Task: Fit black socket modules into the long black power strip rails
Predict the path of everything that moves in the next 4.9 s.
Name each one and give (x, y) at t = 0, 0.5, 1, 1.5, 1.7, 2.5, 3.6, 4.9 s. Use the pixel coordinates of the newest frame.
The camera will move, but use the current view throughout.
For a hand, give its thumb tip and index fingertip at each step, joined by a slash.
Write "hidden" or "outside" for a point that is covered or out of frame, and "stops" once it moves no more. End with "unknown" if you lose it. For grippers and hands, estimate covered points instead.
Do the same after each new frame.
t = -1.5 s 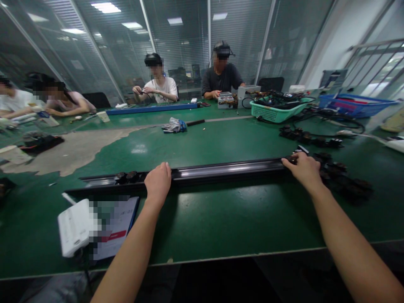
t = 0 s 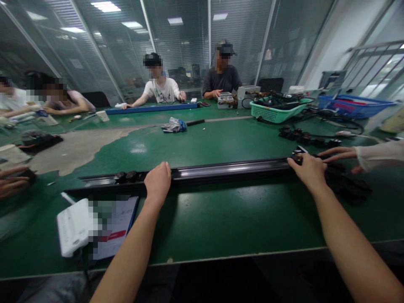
black socket module: (297, 158) (300, 159) (305, 158) (311, 158) (313, 158) (322, 162) hidden hidden
black socket module: hidden hidden hidden hidden hidden hidden (166, 175) (179, 173)
black socket module: (132, 176) (132, 176) (132, 176) (132, 176) (132, 176) (132, 176) hidden (164, 176)
left hand: (168, 165)/(166, 171) (168, 165)/(167, 171) (168, 165)/(167, 171) (168, 165)/(167, 171) (168, 164)/(167, 171) (168, 165)/(167, 171) (136, 167)/(128, 172) (155, 164)/(154, 169)
right hand: (289, 159)/(297, 158) (292, 159)/(298, 158) (298, 158)/(306, 158) (303, 158)/(310, 157) (303, 158)/(311, 157) (318, 157)/(322, 155) (204, 181)/(205, 184) (170, 177)/(178, 169)

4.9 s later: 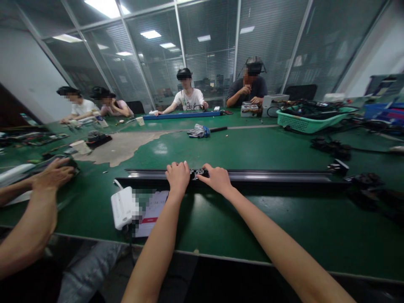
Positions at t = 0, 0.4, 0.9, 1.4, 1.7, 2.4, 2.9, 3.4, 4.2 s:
right hand: (197, 175)/(204, 169) (198, 175)/(201, 170) (200, 175)/(203, 171) (203, 175)/(205, 171) (204, 175)/(207, 171) (204, 174)/(207, 171) stops

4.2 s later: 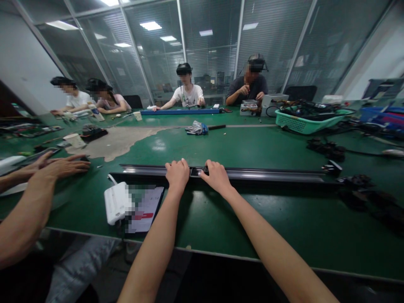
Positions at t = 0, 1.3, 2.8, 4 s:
black socket module: (206, 170) (214, 170) (220, 170) (228, 170)
right hand: (203, 171)/(206, 169) (208, 171)/(211, 169) (217, 169)/(220, 168) (224, 169)/(228, 166)

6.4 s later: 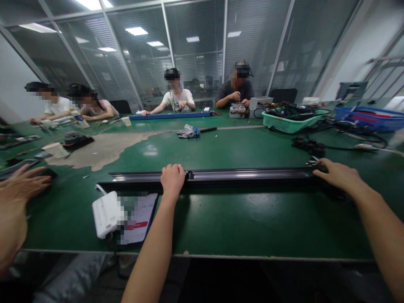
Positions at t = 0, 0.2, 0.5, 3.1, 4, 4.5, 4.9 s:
long black channel rail: (213, 178) (212, 179) (211, 178) (205, 181) (209, 180) (211, 179) (211, 177)
black socket module: hidden hidden hidden (191, 175) (253, 170) hidden hidden
left hand: (179, 166)/(180, 171) (174, 165)/(174, 169) (169, 167)/(168, 171) (183, 165)/(185, 173) (182, 166)/(185, 174) stops

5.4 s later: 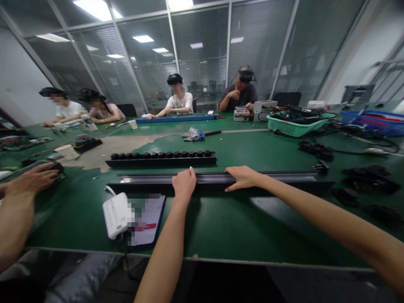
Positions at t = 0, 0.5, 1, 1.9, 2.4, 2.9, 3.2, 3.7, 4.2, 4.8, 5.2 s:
long black channel rail: (218, 183) hidden (304, 185) (323, 163) (332, 149) (332, 149) (332, 149) hidden hidden hidden hidden
black rail filled with sockets: (162, 159) (162, 159) (162, 159) (162, 159) (162, 159) (166, 158) (179, 168) (231, 183) (232, 170) (233, 165) (230, 165)
left hand: (191, 169)/(191, 176) (186, 161)/(184, 161) (194, 163)/(192, 162) (196, 166)/(194, 168) (199, 169)/(196, 173) (199, 173)/(197, 176) (200, 169)/(199, 173) (198, 167)/(197, 165) (204, 165)/(202, 164) (204, 169)/(201, 168) (200, 168)/(197, 168)
right hand: (227, 191)/(226, 176) (234, 171)/(241, 160) (285, 178)/(309, 176) (318, 171)/(335, 169) (232, 164)/(235, 153) (207, 168)/(210, 157) (226, 184)/(231, 171) (288, 197)/(282, 180) (285, 166)/(285, 161) (290, 170)/(287, 164) (286, 170)/(283, 165)

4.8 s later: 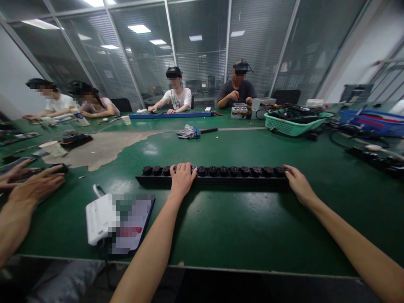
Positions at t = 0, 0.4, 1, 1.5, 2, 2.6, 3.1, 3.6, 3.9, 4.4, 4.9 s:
black rail filled with sockets: (213, 177) (210, 178) (206, 178) (204, 177) stops
left hand: (196, 169)/(193, 168) (192, 168)/(190, 169) (202, 169)/(199, 168) stops
right hand: (285, 171)/(282, 165) (282, 171)/(279, 166) (277, 167)/(272, 168) (268, 173)/(274, 171) (268, 170)/(272, 171) (268, 171)/(273, 170) (271, 170)/(276, 170) (273, 169)/(278, 170) (274, 169)/(279, 170) (277, 169)/(281, 169) (280, 169)/(284, 169)

